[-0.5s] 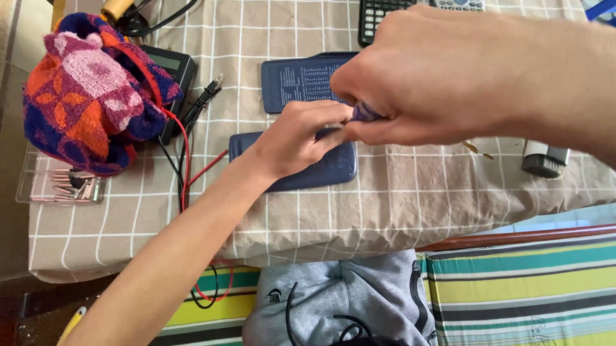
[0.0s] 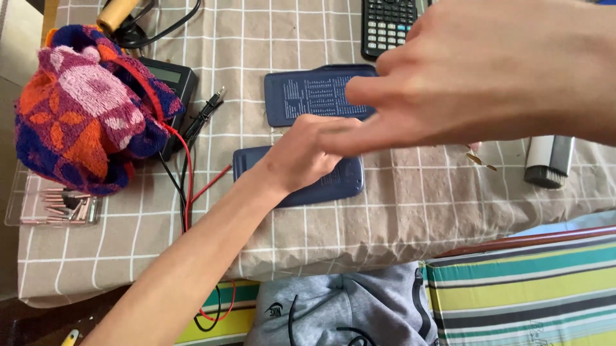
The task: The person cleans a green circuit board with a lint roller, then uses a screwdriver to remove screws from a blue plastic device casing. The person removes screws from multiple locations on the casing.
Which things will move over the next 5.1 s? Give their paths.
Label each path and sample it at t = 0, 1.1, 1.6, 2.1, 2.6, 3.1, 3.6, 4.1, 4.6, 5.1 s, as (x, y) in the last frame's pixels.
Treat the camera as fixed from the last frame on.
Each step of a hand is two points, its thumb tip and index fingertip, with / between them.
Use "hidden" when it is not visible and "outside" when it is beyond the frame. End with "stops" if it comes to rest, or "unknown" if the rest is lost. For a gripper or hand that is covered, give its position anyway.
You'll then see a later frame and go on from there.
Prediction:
blue-handled screwdriver: hidden (379, 126) (475, 43) (400, 75) (390, 74) (380, 75) (377, 178) (368, 193) (377, 215) (404, 214)
left hand: (343, 144)/(365, 145) (371, 151)/(377, 133) (366, 158)/(365, 140) (357, 174)/(361, 152) (353, 176)/(362, 152) (351, 181)/(361, 152) (350, 185)/(357, 156) (351, 184)/(357, 154) (345, 174)/(359, 151) (347, 175)/(359, 152)
right hand: (406, 99)/(364, 125) (397, 115)/(439, 145) (480, 52)/(482, 78) (379, 90)/(379, 78) (374, 89)/(372, 80) (371, 89)/(374, 77) (364, 173)/(363, 171) (379, 173)/(364, 175) (370, 192)/(361, 182) (383, 201)/(379, 167)

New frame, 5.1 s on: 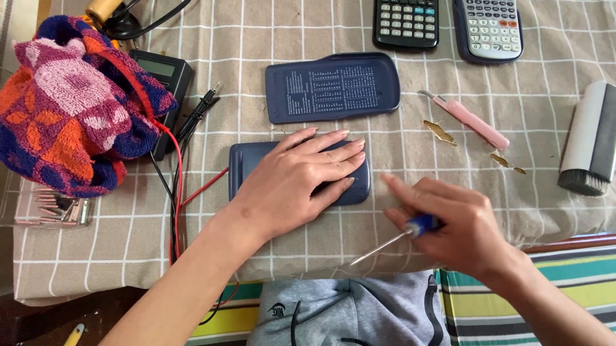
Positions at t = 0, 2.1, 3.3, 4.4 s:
blue-handled screwdriver: (414, 228) (433, 66) (420, 110) (425, 156)
left hand: (350, 182)/(365, 156) (360, 188)/(362, 146) (364, 180)/(363, 144) (362, 188)/(375, 112)
right hand: (391, 211)/(386, 174) outside/(491, 26) (457, 28)/(480, 48) (437, 169)/(462, 110)

